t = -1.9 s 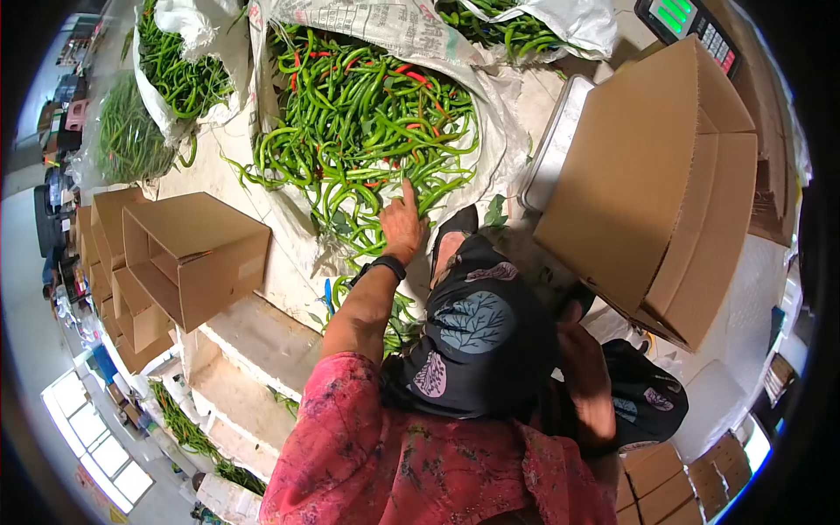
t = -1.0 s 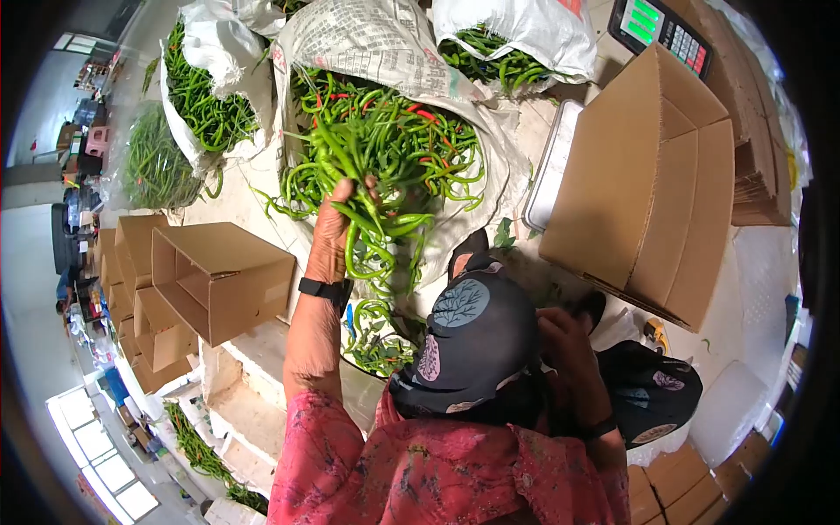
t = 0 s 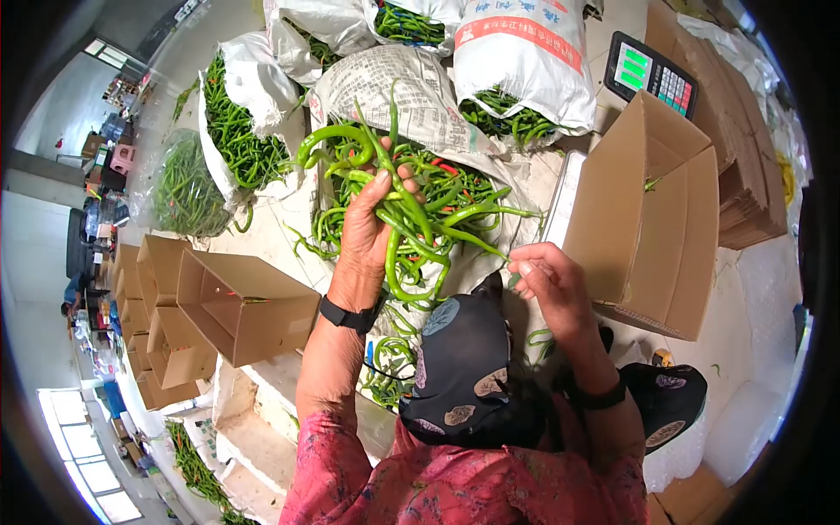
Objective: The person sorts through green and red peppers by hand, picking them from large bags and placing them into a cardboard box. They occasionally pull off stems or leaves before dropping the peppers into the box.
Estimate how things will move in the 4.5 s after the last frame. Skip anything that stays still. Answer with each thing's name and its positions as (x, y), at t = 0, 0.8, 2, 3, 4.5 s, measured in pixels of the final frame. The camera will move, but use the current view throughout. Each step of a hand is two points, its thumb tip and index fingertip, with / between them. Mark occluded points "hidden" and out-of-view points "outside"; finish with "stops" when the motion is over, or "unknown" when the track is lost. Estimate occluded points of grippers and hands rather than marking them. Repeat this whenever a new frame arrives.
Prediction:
bunch of green peppers: (400, 207) (480, 263) (507, 358) (493, 346) (517, 361)
curled green pepper: (335, 139) (386, 132) (437, 278) (452, 267) (568, 303)
left hand: (382, 175)/(388, 143) (482, 212)/(475, 148) (478, 312)/(489, 275) (456, 295)/(489, 282) (544, 342)/(550, 335)
right hand: (524, 264)/(515, 256) (519, 293)/(532, 282) (529, 393)/(547, 372) (658, 336)/(624, 309) (591, 319)/(566, 310)

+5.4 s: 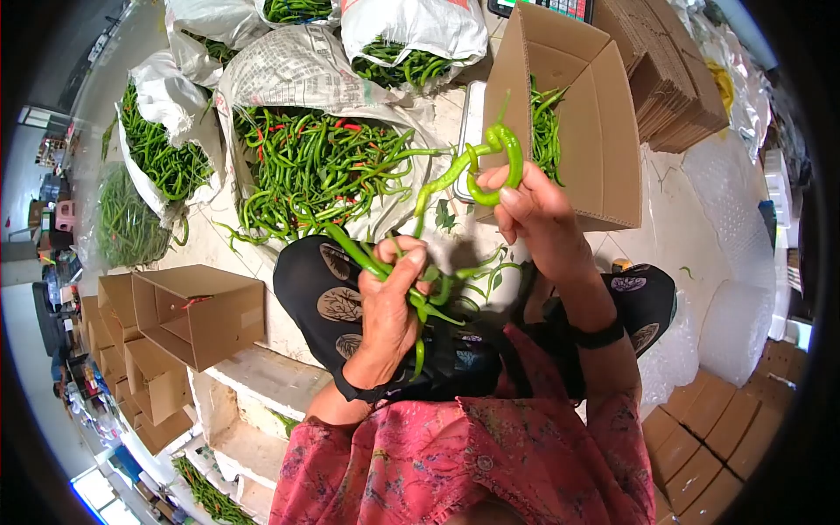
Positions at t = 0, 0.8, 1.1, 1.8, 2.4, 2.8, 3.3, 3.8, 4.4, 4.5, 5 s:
bunch of green peppers: (400, 278) (406, 256) (392, 266) (427, 284) (416, 278) (418, 292) (417, 293) (423, 298) (422, 286) (425, 289) (405, 301)
curled green pepper: (496, 160) (488, 206) (513, 196) (495, 208) (466, 203) (459, 219) (447, 184) (458, 186) (466, 173) (461, 184) (483, 265)
left hand: (420, 252)/(417, 249) (445, 239)/(442, 241) (403, 230)/(400, 220) (431, 243)/(452, 223) (426, 235)/(428, 217) (395, 231)/(423, 225) (393, 229)/(408, 226) (433, 265)/(444, 259) (442, 252)/(445, 242) (439, 249)/(444, 237) (419, 267)/(426, 241)
right hand: (512, 189)/(491, 188) (504, 241)/(486, 232) (545, 225)/(521, 214) (533, 225)/(509, 236) (544, 212)/(509, 225) (506, 220)/(510, 186) (502, 211)/(497, 220) (515, 195)/(509, 197) (526, 202)/(520, 208) (522, 208)/(513, 214) (535, 256)/(527, 251)

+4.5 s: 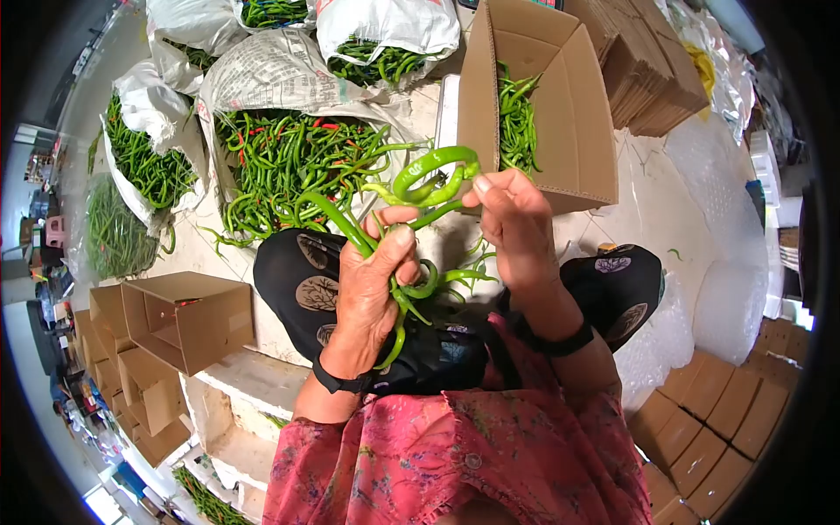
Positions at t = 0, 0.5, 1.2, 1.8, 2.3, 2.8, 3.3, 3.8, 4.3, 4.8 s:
bunch of green peppers: (394, 269) (375, 281) (390, 290) (376, 291) (153, 391) (180, 405) (275, 328) (357, 282) (373, 291) (375, 298)
curled green pepper: (436, 173) (465, 249) (446, 267) (445, 274) (192, 343) (228, 340) (260, 337) stops
left hand: (405, 228)/(411, 217) (384, 245)/(392, 222) (405, 266)/(411, 248) (400, 274)/(405, 263) (142, 370)/(144, 367) (132, 390)/(135, 365) (194, 299)/(206, 272) (303, 236)/(313, 199) (344, 258)/(374, 224) (346, 261)/(355, 216)
right hand: (486, 183)/(479, 191) (500, 227)/(491, 222) (463, 275)/(457, 255) (512, 222)/(504, 204) (455, 274)/(452, 268) (423, 305)/(415, 301) (356, 397)/(353, 364) (443, 337)/(433, 331) (519, 284)/(501, 296) (518, 249)/(501, 244)

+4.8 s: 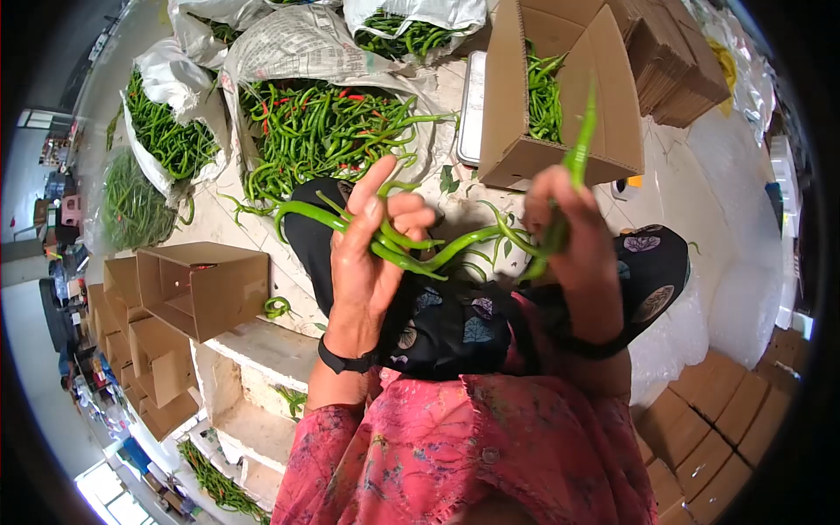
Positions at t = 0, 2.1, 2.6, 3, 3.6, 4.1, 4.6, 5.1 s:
bunch of green peppers: (400, 247) (587, 170) (610, 73) (562, 53) (576, 47) hidden hidden hidden
left hand: (375, 197)/(385, 160) (353, 209)/(348, 143) (427, 203)/(438, 192) (486, 192)/(500, 182) (390, 121)/(390, 126) (359, 120)/(360, 115) (306, 160)/(302, 156) (317, 130)/(287, 120)
right hand: (549, 195)/(531, 191) (594, 176)/(575, 170) (642, 62)/(624, 58) (595, 64)/(582, 69) (655, 82)/(638, 78) (583, 149)/(566, 145) (471, 195)/(464, 196) (450, 185)/(447, 190)

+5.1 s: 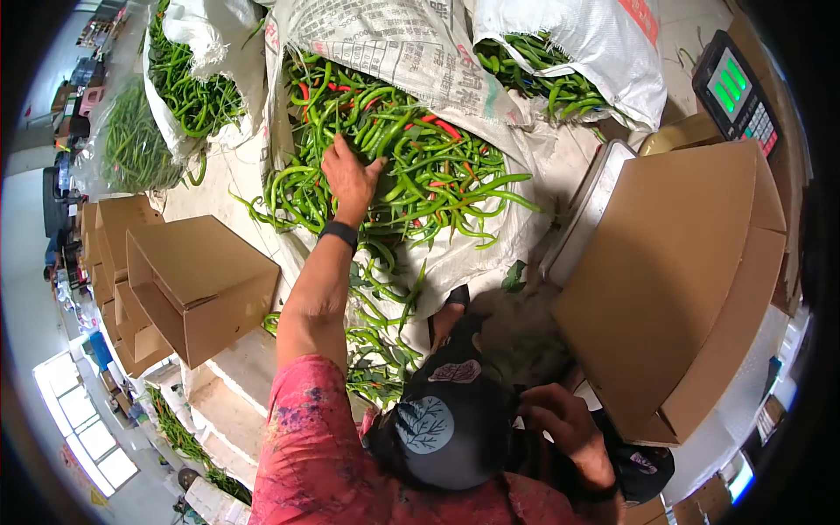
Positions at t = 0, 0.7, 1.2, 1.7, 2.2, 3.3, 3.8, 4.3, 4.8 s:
bunch of long green peppers: (361, 142) (354, 138) (354, 136) (335, 146) (363, 172) (268, 503) outside (467, 523) (490, 500)
small bunch of green peppers: hidden hidden hidden hidden hidden hidden outside (642, 511) (508, 507)
left hand: (381, 163)/(341, 136) (375, 157)/(344, 132) (375, 163)/(348, 143) (355, 198)/(341, 180) (376, 218)/(363, 199) outside/(276, 431) outside outside/(491, 495) (508, 507)/(501, 483)
right hand: (533, 413)/(526, 400) (519, 403)/(514, 389) (526, 401)/(518, 390) (526, 407)/(520, 395) (523, 424)/(517, 411) (577, 476)/(586, 467) outside outside/(615, 509) (490, 519)/(516, 504)

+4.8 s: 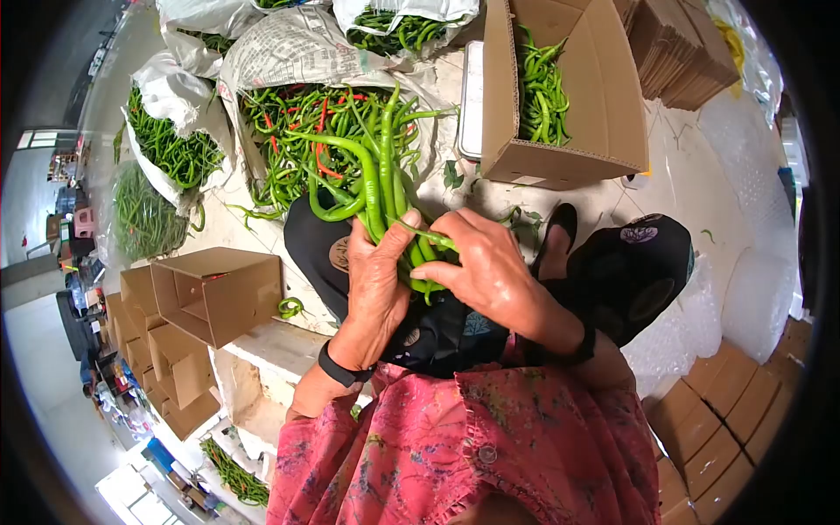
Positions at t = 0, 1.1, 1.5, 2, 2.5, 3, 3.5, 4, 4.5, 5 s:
bunch of long green peppers: (387, 210) (349, 168) (360, 148) (341, 159) (363, 163) (371, 161) (384, 145) (396, 141) (406, 138) (418, 152)
small bunch of green peppers: (433, 241) (538, 135) (534, 141) (578, 160) (564, 159) (583, 144) (606, 124) (671, 71) (546, 63) hidden
left hand: (413, 218)/(397, 200) (367, 175)/(356, 157) (381, 170)/(363, 145) (342, 154)/(340, 148) (366, 154)/(366, 153) (375, 161)/(374, 163) (378, 151)/(388, 158) (394, 141)/(402, 152) (444, 165)/(425, 145) (463, 191)/(424, 142)
right hand: (428, 270)/(442, 239) (529, 128)/(496, 127) (513, 165)/(482, 169) (564, 166)/(548, 174) (583, 138)/(559, 128) (607, 122)/(585, 108) (620, 95)/(590, 74) (691, 54)/(687, 36) (477, 152)/(485, 106) (448, 119)/(429, 118)

